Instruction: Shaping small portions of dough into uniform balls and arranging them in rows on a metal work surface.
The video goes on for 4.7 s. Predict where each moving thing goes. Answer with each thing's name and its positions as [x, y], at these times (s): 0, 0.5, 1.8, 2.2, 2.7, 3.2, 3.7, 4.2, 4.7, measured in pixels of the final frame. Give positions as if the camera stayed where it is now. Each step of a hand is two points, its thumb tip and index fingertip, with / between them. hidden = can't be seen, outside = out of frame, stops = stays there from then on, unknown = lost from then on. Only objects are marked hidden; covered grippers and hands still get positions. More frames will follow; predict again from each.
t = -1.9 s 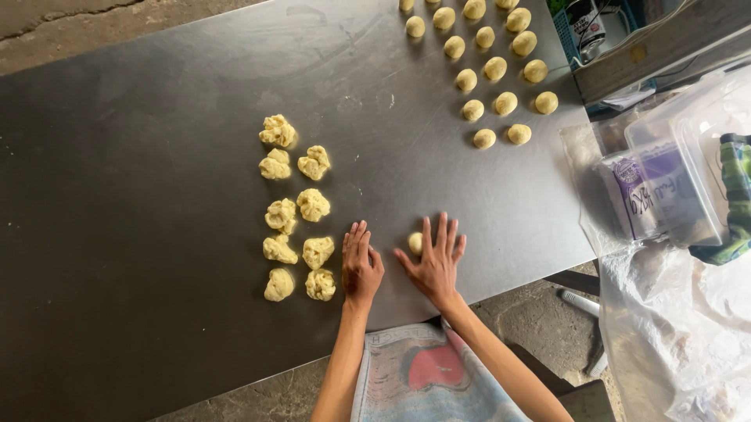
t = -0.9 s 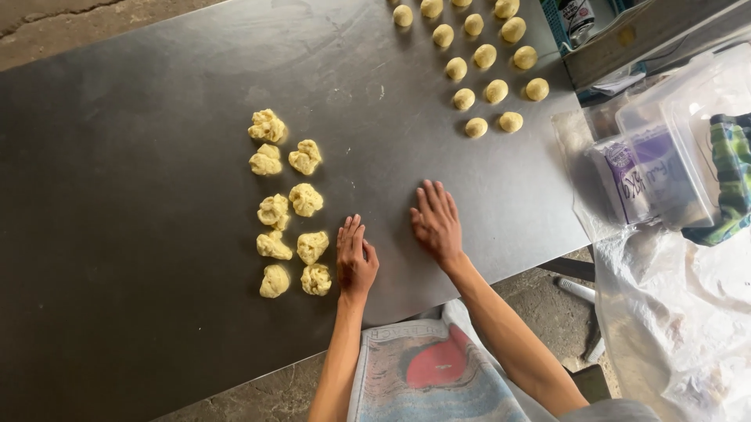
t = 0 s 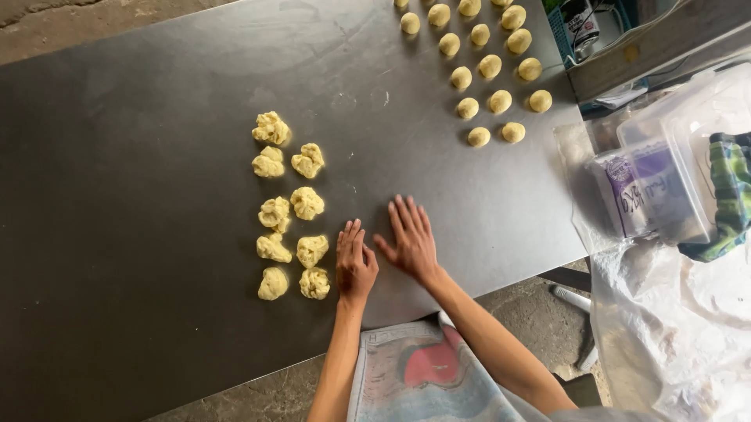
smooth yellow dough ball: hidden hidden [422, 232] [409, 234] [407, 238] [419, 247] stops
right hand: [373, 238]/[390, 204] [367, 241]/[386, 207] [402, 228]/[428, 197] [383, 228]/[413, 195] [382, 257]/[405, 222] [398, 266]/[415, 237] [408, 260]/[424, 234] [413, 257]/[422, 234] [415, 252]/[423, 228]

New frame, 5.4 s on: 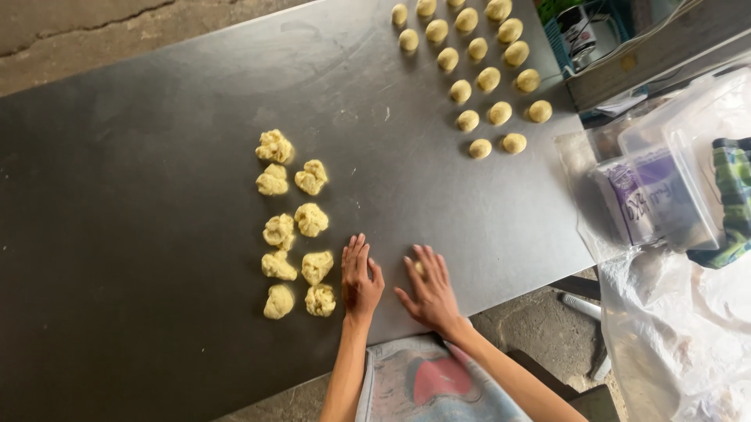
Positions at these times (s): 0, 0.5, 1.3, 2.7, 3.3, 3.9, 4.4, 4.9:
smooth yellow dough ball: [419, 268] [430, 264] hidden [429, 260] hidden hidden [414, 253] [418, 256]
right hand: [394, 288]/[404, 259] [410, 284]/[432, 249] [378, 233]/[402, 200] [410, 277]/[422, 253] [394, 272]/[406, 246] [381, 253]/[394, 225] [387, 271]/[402, 241] [400, 270]/[411, 246]

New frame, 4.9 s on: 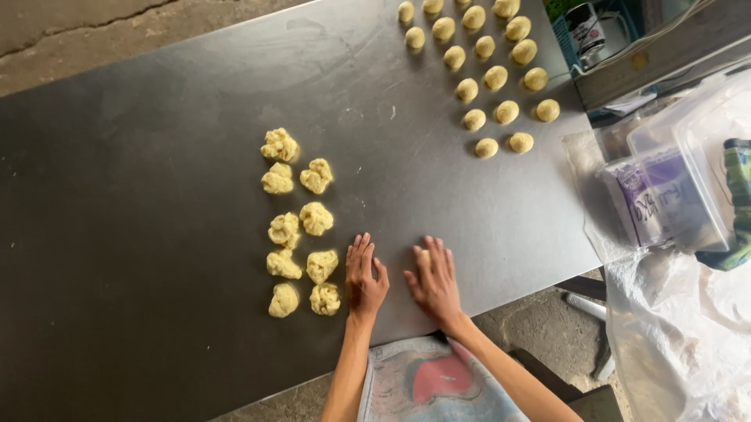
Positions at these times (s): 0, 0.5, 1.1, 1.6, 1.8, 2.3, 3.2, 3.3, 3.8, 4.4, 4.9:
smooth yellow dough ball: [424, 257] [434, 254] [435, 245] [438, 246] [429, 246] [435, 256] [429, 240] [437, 245] [436, 244] [435, 247] [437, 253]
right hand: [405, 271]/[416, 247] [418, 269]/[441, 241] [420, 255]/[443, 227] [421, 249]/[451, 219] [403, 242]/[426, 210] [423, 261]/[433, 236] [408, 233]/[430, 207] [416, 248]/[440, 217] [427, 257]/[447, 227] [435, 262]/[434, 239] [432, 260]/[441, 237]

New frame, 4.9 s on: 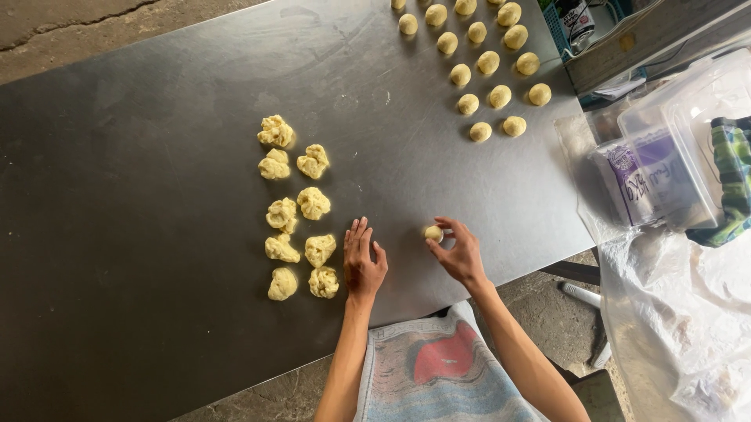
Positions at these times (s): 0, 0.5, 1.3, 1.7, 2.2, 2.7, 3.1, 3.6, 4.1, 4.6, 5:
smooth yellow dough ball: [433, 234] [426, 205] [421, 64] [418, 52] stops
right hand: [428, 243]/[437, 219] [436, 198]/[429, 197] [409, 67]/[418, 55] [411, 57]/[417, 38] [412, 59]/[414, 37] [425, 48]/[440, 13] [395, 79]/[415, 45] [400, 67]/[422, 39] [412, 146]/[418, 124] [412, 229]/[407, 220] [396, 218]/[391, 209]

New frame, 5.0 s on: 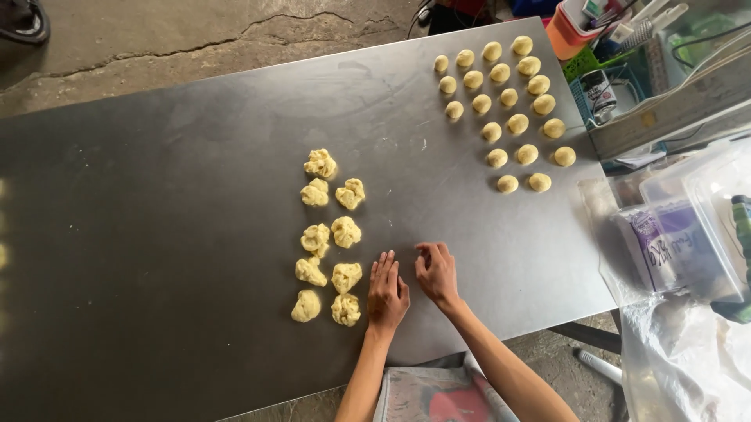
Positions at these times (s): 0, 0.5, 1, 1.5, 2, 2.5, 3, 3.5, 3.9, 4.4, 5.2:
rough yellow dough lump: [350, 193] [350, 193] [344, 193] [361, 205] [449, 262] [452, 273] [455, 284] [457, 296] hidden hidden hidden
right hand: [421, 258]/[417, 249] [352, 204]/[353, 175] [333, 213]/[333, 175] [359, 207]/[359, 202] [444, 271]/[449, 251] [421, 266]/[429, 243] [440, 311]/[443, 290] [451, 307]/[448, 286] [452, 273]/[453, 254] [456, 270]/[455, 251] [417, 290]/[421, 269]

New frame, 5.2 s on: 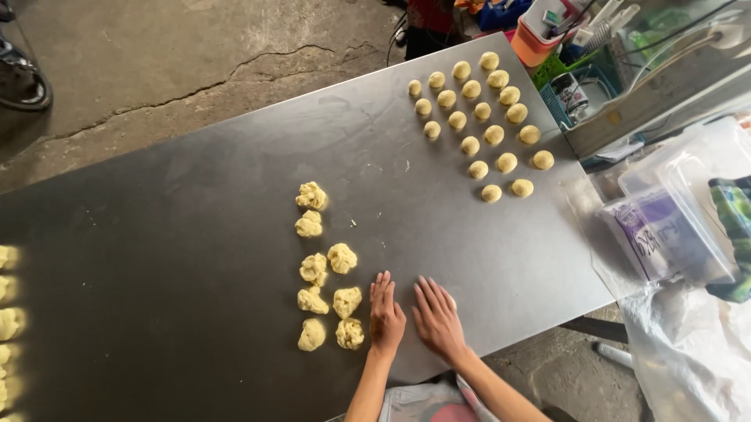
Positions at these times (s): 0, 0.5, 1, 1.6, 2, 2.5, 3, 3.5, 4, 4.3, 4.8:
right hand: [415, 307]/[416, 287] [415, 312]/[417, 291] [418, 312]/[416, 289] [412, 282]/[413, 262] [416, 317]/[416, 292] [425, 303]/[426, 282] [424, 303]/[422, 283] [418, 294]/[418, 272] [422, 301]/[420, 280] [454, 284]/[459, 264] [456, 267]/[460, 250]

